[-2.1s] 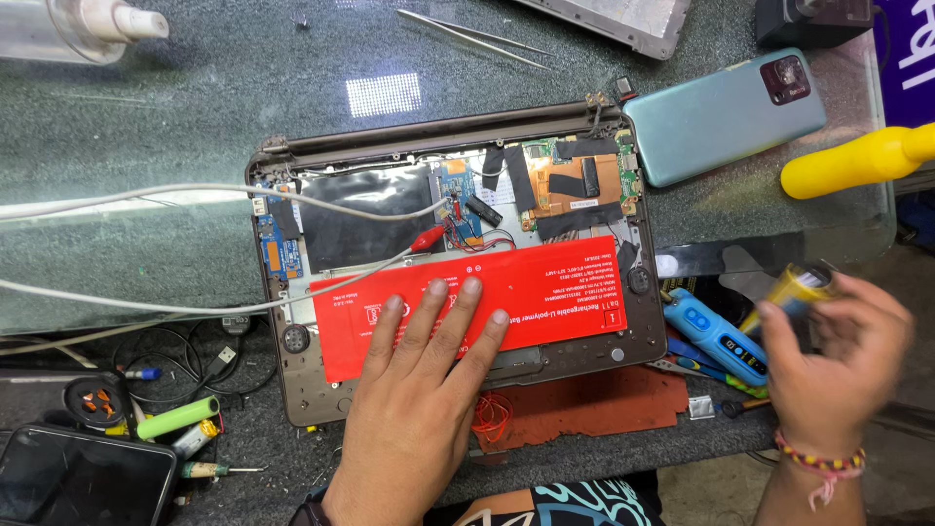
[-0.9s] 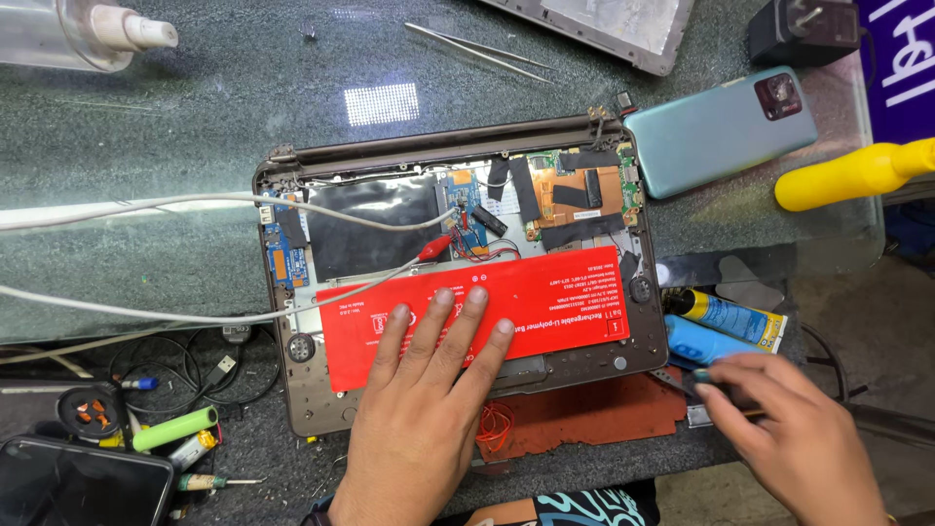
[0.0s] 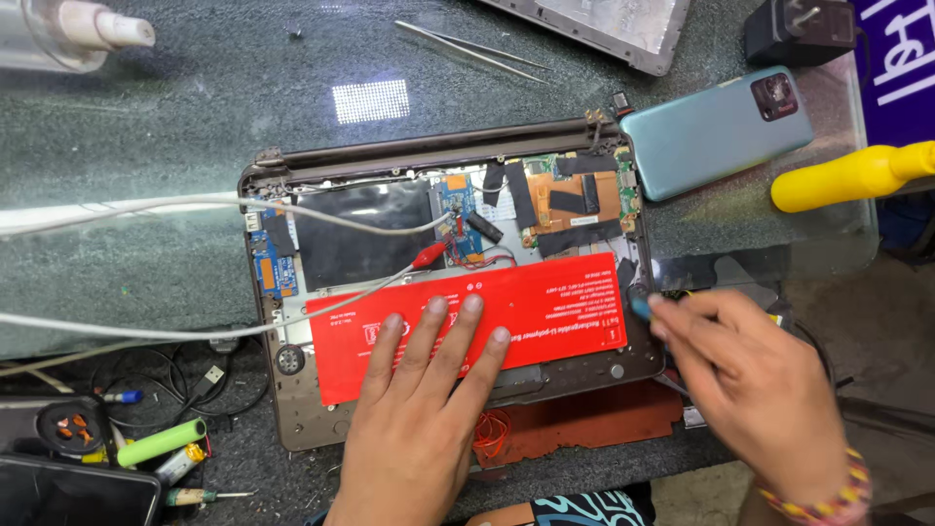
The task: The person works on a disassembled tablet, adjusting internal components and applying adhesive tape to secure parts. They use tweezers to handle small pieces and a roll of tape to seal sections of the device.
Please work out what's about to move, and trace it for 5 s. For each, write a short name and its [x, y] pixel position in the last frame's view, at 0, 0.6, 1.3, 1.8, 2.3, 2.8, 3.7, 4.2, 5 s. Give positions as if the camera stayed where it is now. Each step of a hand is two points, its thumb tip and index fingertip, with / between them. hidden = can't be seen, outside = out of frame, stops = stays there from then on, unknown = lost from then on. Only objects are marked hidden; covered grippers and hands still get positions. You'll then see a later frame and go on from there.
green-handled screwdriver: [644, 308] [762, 396] [747, 326] [706, 329] [691, 343] [677, 358] [684, 363] [691, 402] [604, 419]
left hand: [467, 392]/[494, 334] [471, 393]/[494, 336] [470, 387]/[495, 329] [471, 383]/[494, 327] [490, 415]/[487, 344] [447, 389]/[439, 338] [445, 389]/[441, 338] [398, 408]/[389, 361] [365, 407]/[351, 369]
right hand: [669, 339]/[655, 298] [762, 365]/[728, 350] [729, 328]/[728, 284] [674, 313]/[674, 273] [672, 331]/[673, 298] [625, 349]/[639, 305] [637, 344]/[648, 310] [653, 403]/[637, 358] [629, 380]/[625, 353]

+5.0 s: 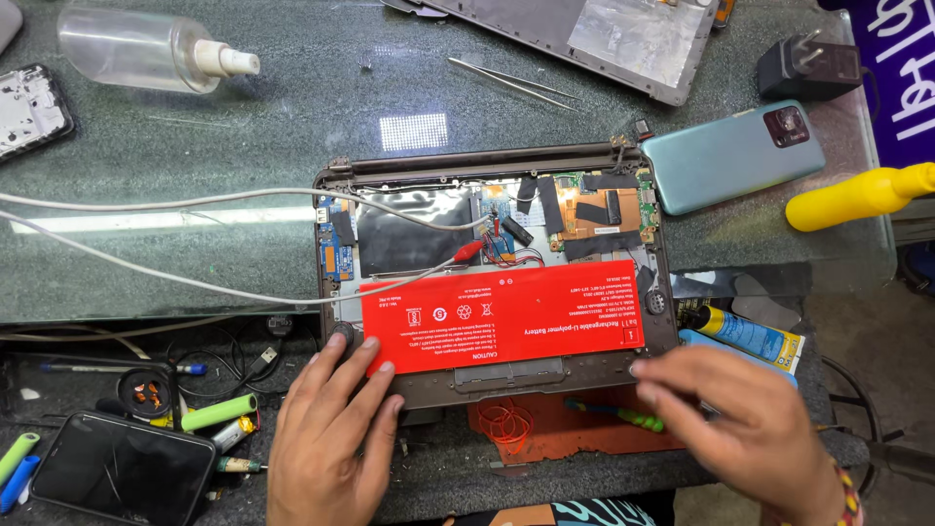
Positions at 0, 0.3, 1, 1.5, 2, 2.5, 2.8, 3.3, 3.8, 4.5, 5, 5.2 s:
small black tape piece: [517, 231] [517, 231] hidden hidden [620, 270] [568, 214] stops
left hand: [395, 404]/[386, 367] [416, 420]/[394, 365] [401, 424]/[392, 372] [402, 427]/[386, 378] [399, 423]/[385, 376] [403, 425]/[389, 373] [402, 422]/[389, 370] [400, 421]/[388, 369] [399, 413]/[389, 365] [398, 425]/[385, 379] stops
right hand: [651, 396]/[647, 369] [570, 254]/[570, 234] [649, 240]/[650, 222] [623, 486]/[606, 471] [635, 311]/[638, 283] [576, 242]/[579, 223] [573, 240]/[574, 223] [586, 246]/[585, 220] [628, 272]/[632, 249] [613, 307]/[613, 273] stops

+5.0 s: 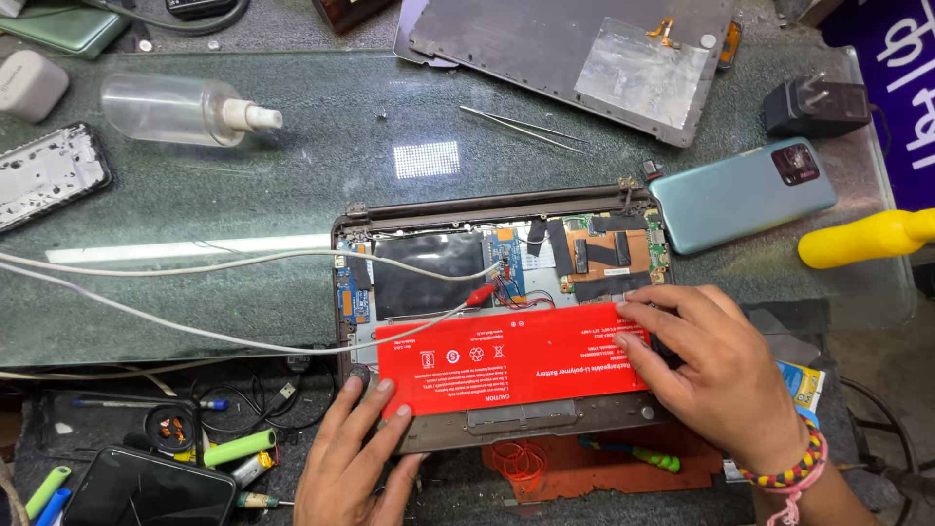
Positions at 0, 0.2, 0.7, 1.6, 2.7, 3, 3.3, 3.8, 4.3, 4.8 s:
white cable with metal clip: [257, 259] [257, 259] [257, 259] [257, 259] [257, 259] [257, 259] [257, 259] [257, 259] [242, 249] [259, 225]
white cable with red alligator clip: [251, 346] [251, 346] [251, 346] [251, 346] [251, 346] [251, 346] [251, 346] [251, 346] [251, 346] [237, 311]
left hand: [416, 460]/[403, 412] [415, 460]/[404, 412] [419, 456]/[404, 415] [410, 457]/[399, 419] [432, 454]/[401, 395] [445, 450]/[427, 398] [465, 452]/[446, 404] [475, 405]/[460, 362] [488, 359]/[480, 331] [489, 297]/[481, 260]
right hand: [626, 343]/[627, 310] [625, 342]/[626, 309] [624, 342]/[626, 307] [633, 346]/[632, 309] [621, 361]/[626, 312] [622, 407]/[626, 334] [638, 384]/[643, 333] [534, 261]/[525, 222] [532, 249]/[518, 235] [539, 250]/[530, 237]

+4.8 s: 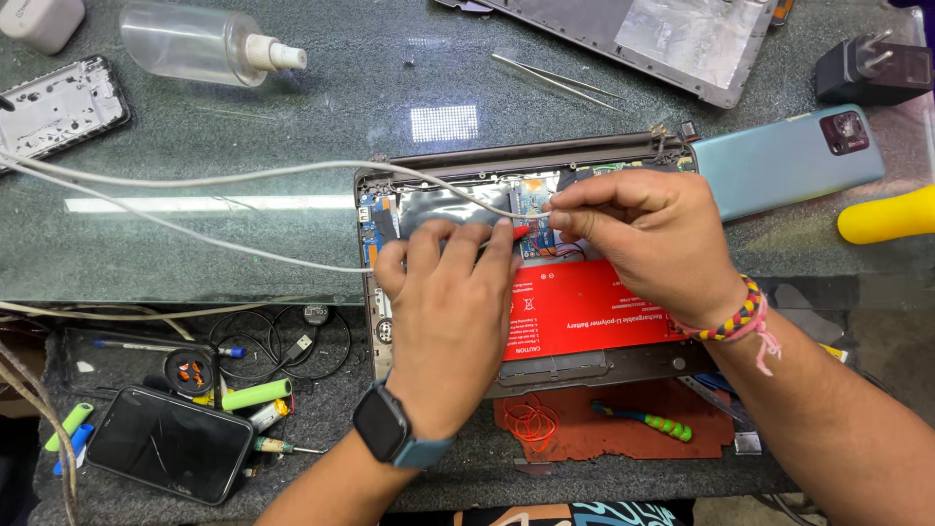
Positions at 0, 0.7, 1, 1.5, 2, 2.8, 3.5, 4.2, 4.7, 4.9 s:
white cable with metal clip: [285, 169] [301, 306] [291, 335] [266, 361] [203, 403] stops
white cable with red alligator clip: [263, 254] [274, 229] [266, 233] [207, 274] [187, 330] stops
left hand: [510, 262]/[504, 224] [501, 255]/[513, 226] [498, 263]/[512, 244] [459, 281]/[456, 265] [236, 360]/[212, 326] [399, 387]/[389, 365] [574, 255]/[558, 215] [564, 244]/[564, 229] [554, 264]/[553, 260] [554, 265]/[552, 261]
right hand: [564, 217]/[556, 203] [586, 399]/[571, 376] [559, 425]/[546, 399] [551, 424]/[543, 404] [619, 256]/[613, 230] [715, 300]/[720, 281] [648, 247]/[652, 225] [597, 222]/[600, 207] stops

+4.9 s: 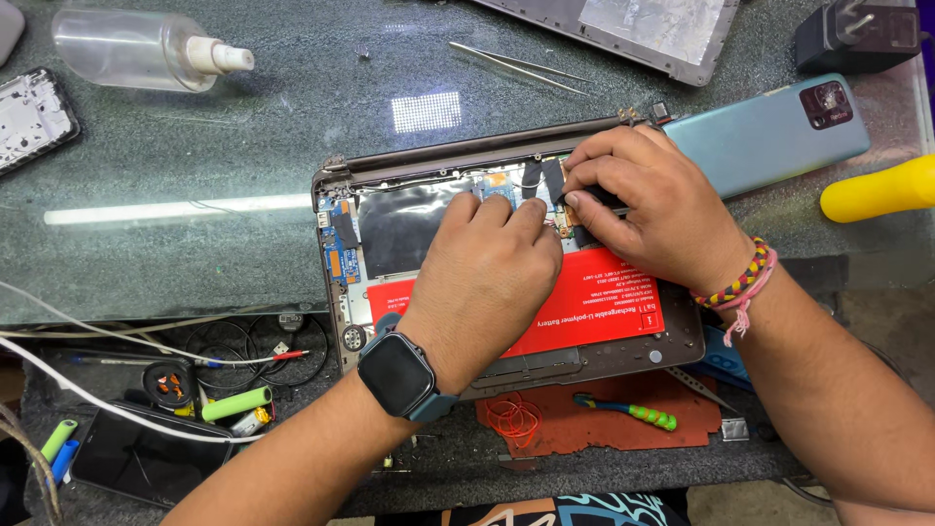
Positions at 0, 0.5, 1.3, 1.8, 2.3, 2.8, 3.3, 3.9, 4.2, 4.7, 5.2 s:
left hand: [533, 257]/[531, 252] [531, 259]/[527, 258] [539, 248]/[542, 234] [542, 251]/[552, 237] [541, 243]/[546, 229] [549, 248]/[552, 225] [527, 263]/[541, 218] [525, 244]/[546, 218] [526, 247]/[542, 217] [451, 349]/[455, 282] [474, 441]/[483, 382]
right hand: [573, 205]/[574, 190] [573, 205]/[574, 193] [572, 207]/[574, 195] [572, 210]/[574, 197] [572, 208]/[572, 197] [571, 212]/[572, 198] [568, 212]/[570, 199] [567, 211]/[568, 199] [567, 209]/[569, 196] [576, 200]/[573, 186] [654, 285]/[652, 257]

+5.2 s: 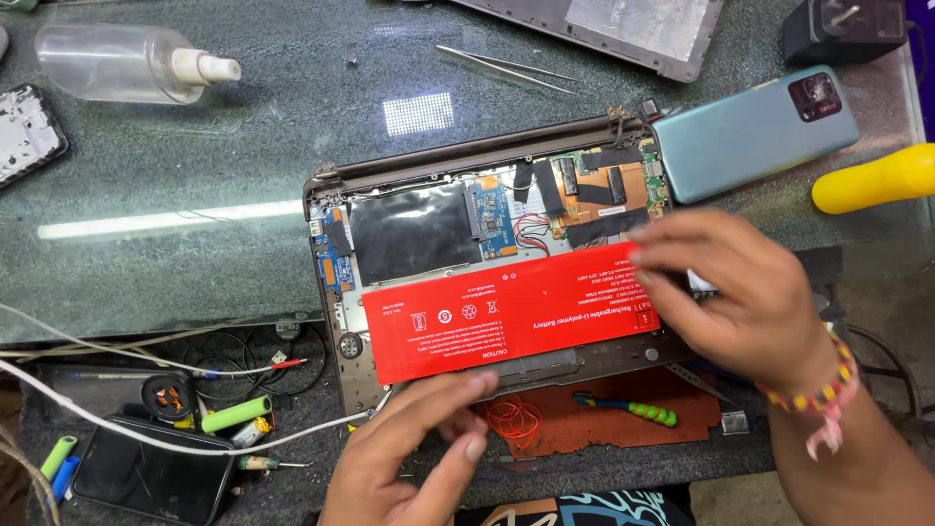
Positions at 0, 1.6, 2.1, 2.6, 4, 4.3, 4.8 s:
roll of brown tape: hidden hidden hidden hidden [620, 463] [592, 468] [545, 507]
right hand: [649, 281]/[646, 253] [702, 357]/[716, 346] [709, 364]/[722, 351] [724, 387]/[741, 381] [704, 464]/[586, 411] [698, 481]/[576, 414] [611, 511]/[590, 467]

